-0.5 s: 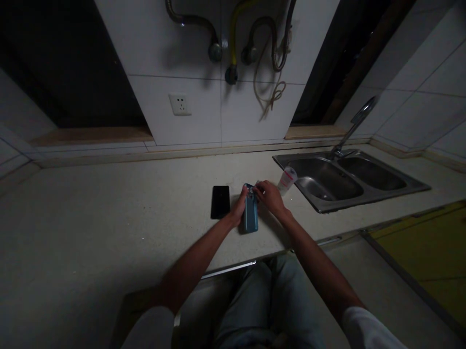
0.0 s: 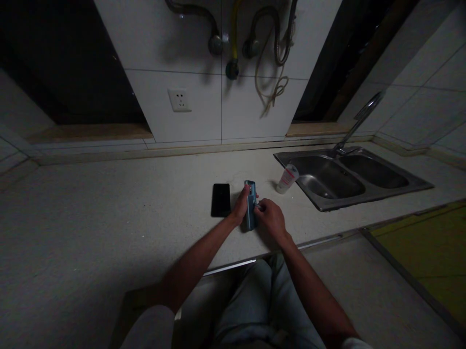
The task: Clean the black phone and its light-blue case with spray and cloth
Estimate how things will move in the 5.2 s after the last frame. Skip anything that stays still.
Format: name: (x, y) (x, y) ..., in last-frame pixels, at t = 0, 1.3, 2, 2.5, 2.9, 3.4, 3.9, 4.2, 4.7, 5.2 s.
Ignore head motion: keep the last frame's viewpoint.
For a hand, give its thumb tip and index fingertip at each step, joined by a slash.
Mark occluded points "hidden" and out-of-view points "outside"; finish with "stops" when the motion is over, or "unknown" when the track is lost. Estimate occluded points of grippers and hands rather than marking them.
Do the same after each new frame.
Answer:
light-blue phone case: (250, 206) (252, 208) (243, 207) (240, 204) (238, 202) (238, 198) (238, 200) (246, 202) (246, 204) (247, 210)
small white cloth: (259, 207) (257, 185) (252, 187) (229, 194) (225, 203) (232, 211) (256, 203) (259, 200) (257, 197) (243, 186)
right hand: (256, 208)/(257, 209) (254, 188)/(254, 190) (252, 185)/(252, 185) (232, 201)/(226, 200) (229, 211)/(223, 211) (237, 219)/(229, 219) (260, 208)/(253, 206) (262, 201)/(258, 198) (256, 196)/(254, 193) (244, 185)/(240, 183)

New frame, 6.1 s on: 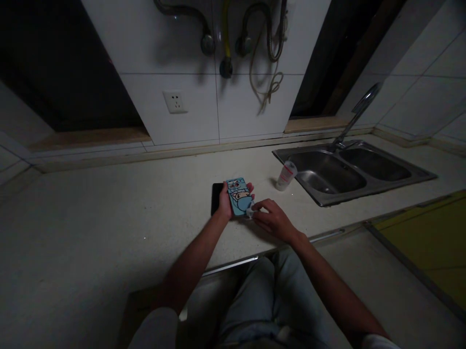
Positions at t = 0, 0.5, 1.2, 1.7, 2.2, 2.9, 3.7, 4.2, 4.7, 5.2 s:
light-blue phone case: (240, 198) (240, 199) (248, 203) (247, 203) (248, 203) (243, 199) (249, 204) (245, 205) (258, 204) (262, 204)
small white cloth: (250, 211) (251, 207) (253, 182) (256, 183) (260, 185) (254, 214) (260, 179) (247, 193) (274, 210) (272, 211)
left hand: (227, 182)/(244, 179) (228, 185)/(246, 182) (237, 183)/(255, 184) (236, 181)/(257, 186) (236, 182)/(256, 185) (232, 181)/(248, 185) (242, 182)/(257, 186) (241, 182)/(254, 184) (253, 191)/(244, 181) (257, 196)/(247, 180)
right hand: (254, 218)/(250, 218) (254, 215)/(248, 212) (252, 183)/(248, 181) (247, 204)/(240, 202) (262, 185)/(256, 182) (257, 220)/(251, 215) (261, 182)/(256, 179) (253, 200)/(247, 198) (280, 206)/(276, 207) (276, 210)/(272, 210)

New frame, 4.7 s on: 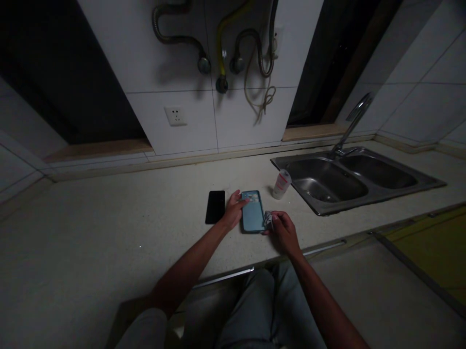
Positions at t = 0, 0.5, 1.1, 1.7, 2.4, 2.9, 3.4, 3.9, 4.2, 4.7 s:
black phone with white back: (216, 207) (216, 207) (219, 205) (216, 198) (234, 214) (229, 209) (232, 216) (228, 210) stops
small white cloth: (268, 219) (267, 220) (267, 221) (270, 223) (241, 199) (223, 207) (224, 193) (223, 210) (229, 188) (225, 191)
left hand: (248, 199)/(240, 189) (251, 204)/(243, 188) (225, 207)/(212, 197) (216, 188)/(221, 191) (218, 198)/(244, 201) (215, 195)/(240, 199) (217, 197)/(241, 201) (215, 197)/(240, 201) (216, 197)/(236, 197) (218, 197)/(235, 201)
right hand: (274, 215)/(270, 216) (271, 219)/(267, 219) (272, 220)/(268, 219) (275, 219)/(272, 217) (243, 200)/(241, 193) (231, 219)/(219, 216) (226, 208)/(222, 194) (227, 226)/(220, 213) (226, 205)/(225, 190) (222, 209)/(223, 195)

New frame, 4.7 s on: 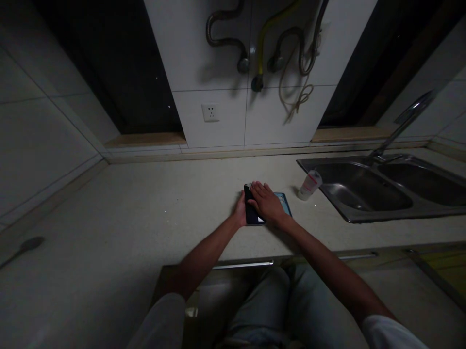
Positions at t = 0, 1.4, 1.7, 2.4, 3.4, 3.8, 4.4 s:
small white cloth: (252, 185) (249, 202) (256, 183) (249, 203) (247, 212) (247, 216) (253, 199)
right hand: (248, 202)/(250, 188) (256, 216)/(249, 205) (255, 198)/(252, 187) (254, 215)/(248, 205) (249, 200)/(248, 188) (255, 230)/(244, 221) (255, 209)/(247, 200)

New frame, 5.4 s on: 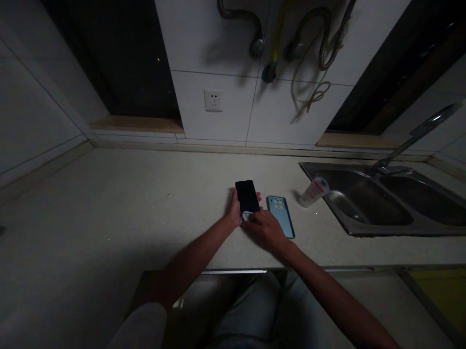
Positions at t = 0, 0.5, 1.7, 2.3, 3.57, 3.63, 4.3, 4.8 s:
small white cloth: (247, 216) (247, 217) (257, 214) (257, 208) (261, 190) (261, 190) (257, 186) (243, 215)
left hand: (234, 190)/(252, 190) (237, 188)/(257, 192) (236, 189)/(255, 190) (237, 188)/(259, 193) (243, 187)/(263, 195) (243, 187)/(263, 195) (250, 189)/(255, 195) (248, 189)/(248, 202)
right hand: (248, 224)/(244, 224) (248, 223)/(247, 225) (263, 219)/(257, 218) (261, 215)/(258, 214) (265, 190)/(265, 189) (265, 188)/(265, 187) (261, 186)/(259, 181) (250, 223)/(242, 211)

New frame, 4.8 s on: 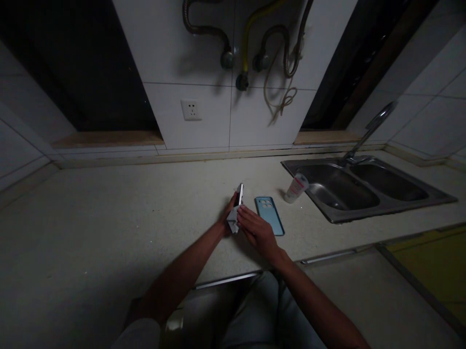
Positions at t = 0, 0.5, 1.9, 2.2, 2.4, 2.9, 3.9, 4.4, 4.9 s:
black phone with white back: (240, 202) (239, 214) (241, 213) (237, 205) (233, 200) (230, 203) (232, 212) (237, 210) (237, 209)
small white cloth: (233, 220) (240, 190) (234, 192) (226, 199) (227, 217) (241, 213) (233, 199) (226, 231) (226, 227)
left hand: (236, 194)/(238, 206) (237, 193)/(242, 204) (228, 192)/(250, 208) (222, 191)/(239, 200) (223, 188)/(238, 196) (222, 192)/(237, 189) (228, 192)/(238, 195) (225, 190)/(243, 188) (223, 190)/(243, 189)
right hand: (241, 227)/(232, 217) (244, 189)/(238, 185) (241, 193)/(233, 192) (233, 213)/(226, 212) (233, 229)/(224, 228) (250, 222)/(240, 220) (239, 202)/(232, 198) (231, 231)/(226, 224) (232, 224)/(226, 224)

